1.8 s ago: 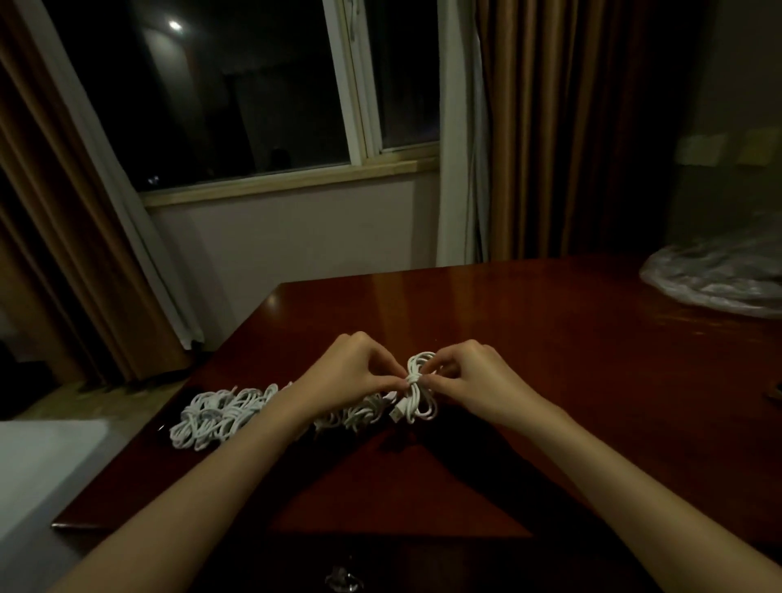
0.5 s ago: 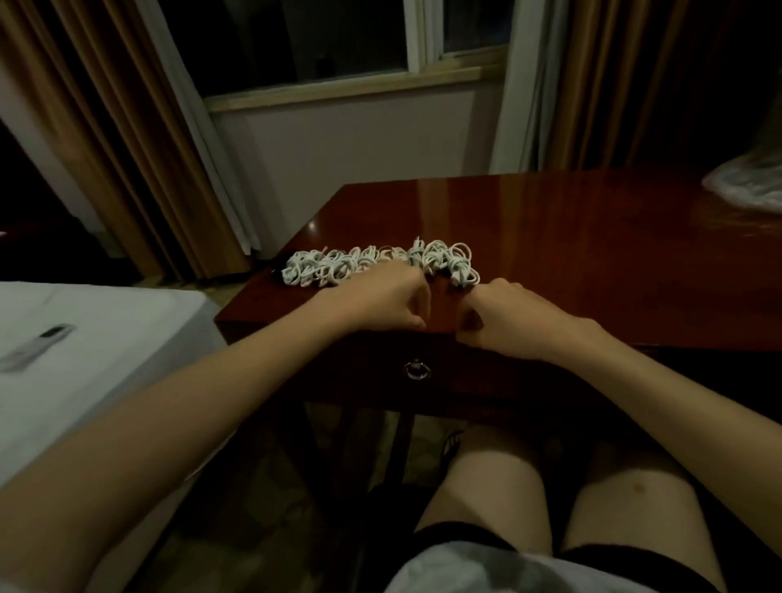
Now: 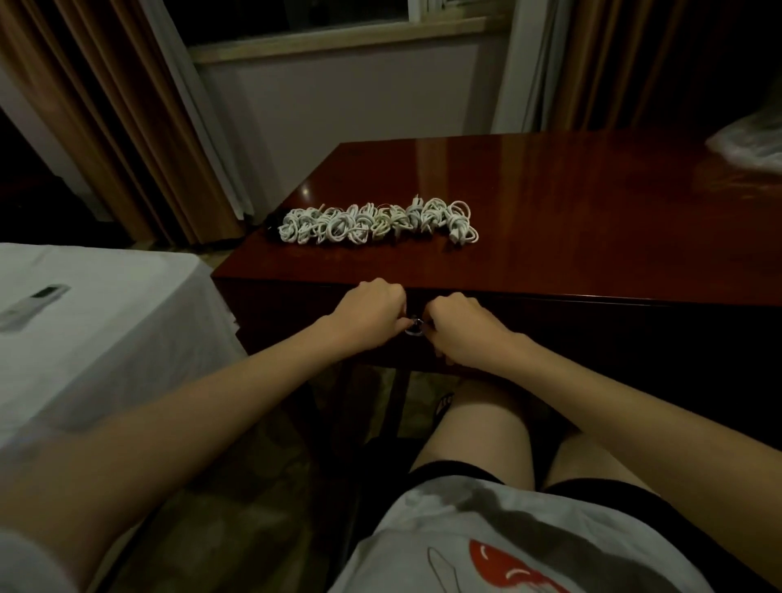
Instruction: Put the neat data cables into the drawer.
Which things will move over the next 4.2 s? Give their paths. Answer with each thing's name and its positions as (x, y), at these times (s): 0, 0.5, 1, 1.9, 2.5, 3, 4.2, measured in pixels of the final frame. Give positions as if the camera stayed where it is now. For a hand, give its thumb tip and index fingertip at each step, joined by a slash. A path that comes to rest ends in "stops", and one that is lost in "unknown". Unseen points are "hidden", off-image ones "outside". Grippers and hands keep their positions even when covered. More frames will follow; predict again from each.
wooden drawer with ring pull: (415, 333) (412, 346) (402, 373) (405, 408) (424, 392) stops
coiled white cable: (461, 224) (461, 224) (461, 224) (461, 224) (461, 224) (482, 223) (561, 309)
coiled white cable: (434, 215) (434, 215) (434, 215) (434, 215) (434, 215) (446, 212) (551, 272)
left hand: (411, 320)/(400, 314) (405, 332)/(393, 327) (396, 343)/(386, 343) (405, 396)/(404, 400) (433, 201)/(413, 199) (440, 217)/(430, 206) (551, 280)/(565, 261)
right hand: (422, 325)/(432, 332) (411, 340)/(421, 341) (429, 323)/(428, 324) (442, 400)/(437, 398) (461, 218)/(480, 226) (464, 223)/(479, 214) (576, 315)/(568, 293)

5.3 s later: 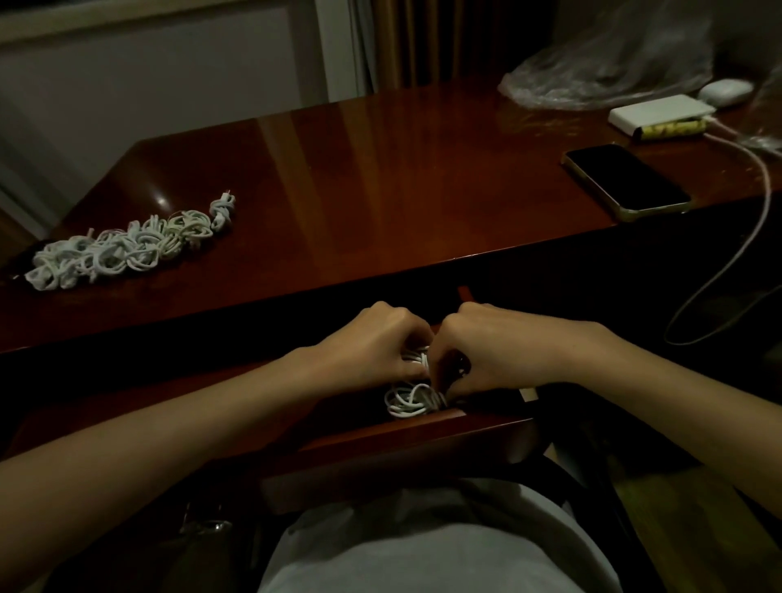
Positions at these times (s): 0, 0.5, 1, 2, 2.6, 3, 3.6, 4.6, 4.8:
coiled bluish-white cable: (222, 210) (222, 210) (222, 210) (243, 220) (267, 220) (282, 239) (381, 322) (417, 351) (418, 356)
coiled white cable: (195, 226) (195, 226) (195, 226) (212, 218) (236, 222) (253, 228) (369, 301) (405, 328) (406, 333)
left hand: (440, 364)/(433, 350) (423, 357)/(401, 347) (239, 257)/(240, 252) (221, 222)/(201, 222) (233, 231)/(227, 214) (246, 236)/(256, 219) (361, 303)/(371, 283) (418, 331)/(425, 318) (415, 335)/(425, 321)
right hand: (436, 391)/(428, 388) (406, 338)/(403, 341) (260, 253)/(257, 251) (247, 202)/(234, 195) (276, 214)/(264, 199) (289, 247)/(287, 227) (389, 322)/(393, 312) (418, 345)/(410, 345) (418, 348)/(413, 352)

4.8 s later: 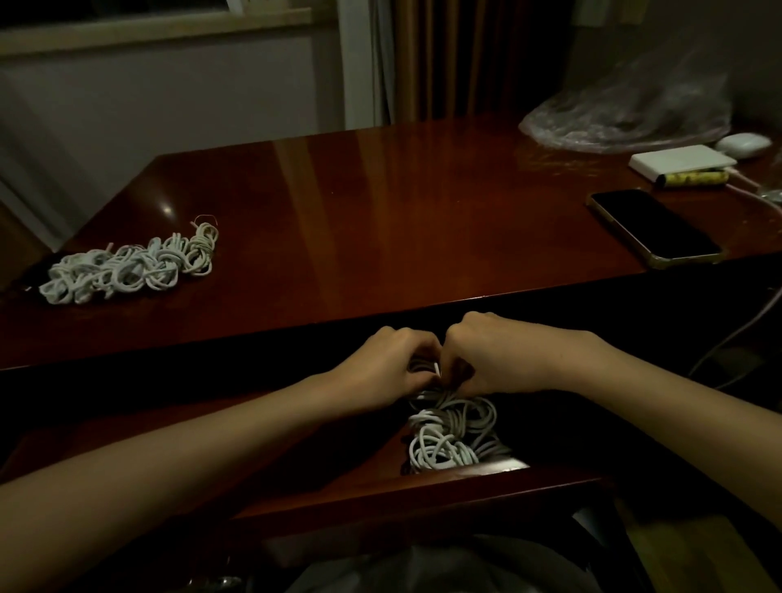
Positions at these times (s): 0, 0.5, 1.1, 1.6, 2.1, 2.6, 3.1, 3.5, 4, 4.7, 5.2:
coiled white cable: (429, 369) (446, 372) stops
coiled yellowish-white cable: (202, 248) (202, 248) (202, 248) (202, 248) (202, 265) (196, 291) (209, 301) (270, 372) (343, 463) (356, 477) (356, 477)
coiled white cable: (166, 262) (166, 262) (166, 262) (166, 262) (172, 271) (187, 271) (200, 279) (272, 319) (342, 409) (367, 433) (356, 433)
left hand: (439, 372)/(448, 357) (431, 364)/(431, 359) (275, 291)/(275, 287) (184, 264)/(153, 257) (173, 268)/(178, 260) (201, 276)/(205, 264) (215, 283)/(227, 268) (263, 327)/(281, 304) (344, 420)/(357, 398) (360, 444)/(366, 413) (280, 366)/(291, 355)
right hand: (444, 387)/(438, 390) (428, 341)/(420, 347) (284, 284)/(278, 282) (226, 229)/(185, 219) (216, 255)/(215, 247) (204, 280)/(207, 266) (219, 295)/(222, 277) (274, 375)/(294, 362) (352, 460)/(359, 448) (340, 375)/(343, 375) (257, 292)/(256, 294)

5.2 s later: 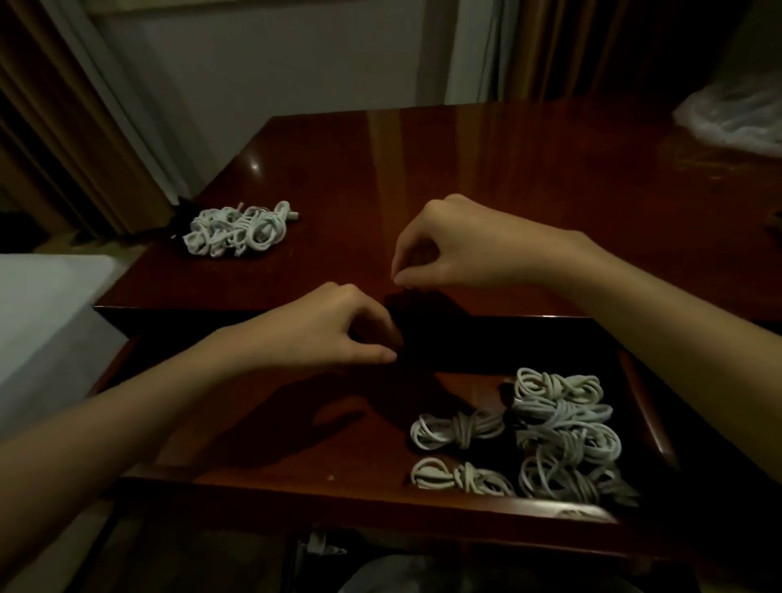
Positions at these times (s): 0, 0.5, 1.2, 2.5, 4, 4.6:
coiled white cable: (266, 227) (266, 227) (275, 241) (464, 377) (461, 406) (461, 406)
coiled white cable: (240, 230) (240, 230) (263, 228) (442, 340) (469, 380) (469, 380)
left hand: (399, 353)/(407, 343) (244, 229)/(238, 214) (257, 237)/(260, 220) (432, 348)/(439, 322) (440, 366)/(448, 355) (249, 257)/(256, 255)
right hand: (391, 277)/(386, 277) (294, 216)/(267, 201) (290, 236)/(281, 216) (467, 386)/(471, 364) (424, 289)/(413, 274) (272, 228)/(259, 216)

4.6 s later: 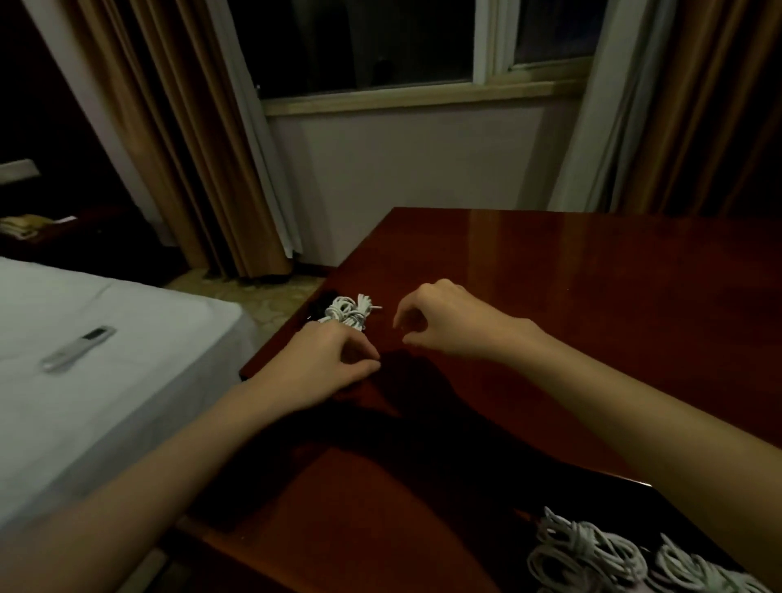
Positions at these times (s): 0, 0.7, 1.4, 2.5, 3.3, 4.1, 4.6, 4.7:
coiled white cable: (358, 312) (360, 320) (400, 350) outside outside stops
coiled white cable: (336, 312) (340, 319) (385, 332) (455, 546) (466, 566) stops
left hand: (379, 361)/(384, 358) (342, 313)/(329, 305) (381, 339)/(385, 327) (459, 560)/(477, 543) (475, 556)/(493, 560) (344, 336)/(335, 341) (316, 319)/(307, 303) (318, 321)/(312, 306)
right hand: (402, 336)/(391, 320) (375, 315)/(360, 297) (412, 340)/(411, 331) outside (488, 479)/(491, 480) (356, 331)/(355, 329) (358, 321)/(352, 312) (368, 317)/(360, 302)

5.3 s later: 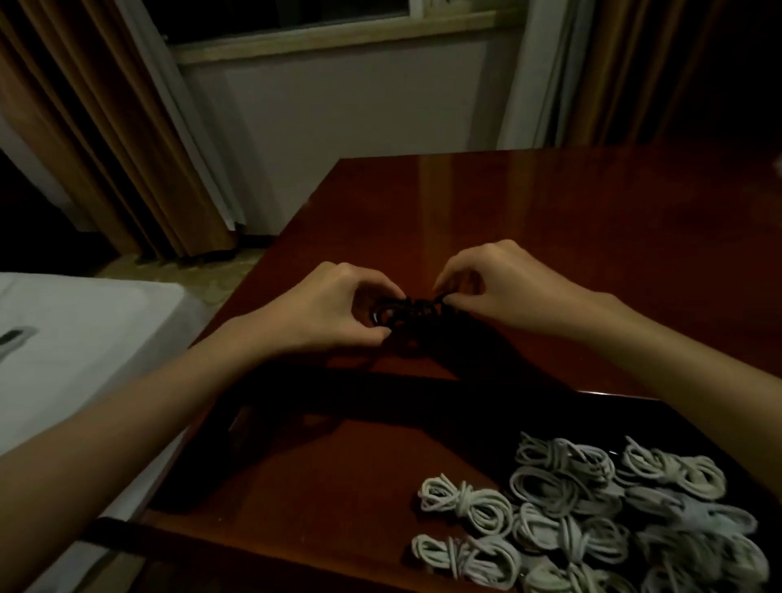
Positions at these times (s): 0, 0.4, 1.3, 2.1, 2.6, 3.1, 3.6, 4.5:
wooden drawer with ring pull: (409, 507) (409, 507) (409, 507) (409, 507) (409, 507) (409, 507) (409, 507) (440, 500)
coiled white cable: (673, 470) hidden hidden (662, 470) (656, 474) hidden hidden hidden
coiled white cable: (565, 459) (565, 459) (565, 459) (568, 463) (572, 466) (578, 476) (592, 566) (592, 566)
coiled black cable: (418, 317) (467, 445) (488, 503) (488, 503) (488, 503) (488, 503) hidden hidden
left hand: (389, 331)/(408, 299) (435, 451)/(464, 414) (481, 475)/(475, 436) (547, 460)/(579, 440) (532, 462)/(555, 430) (538, 464)/(547, 438) (576, 571)/(540, 544) outside/(471, 560)
right hand: (443, 298)/(431, 288) (499, 435)/(490, 428) (548, 450)/(526, 420) (677, 474)/(642, 465) (646, 476)/(605, 440) (617, 458)/(583, 434) (556, 542)/(575, 541) outside

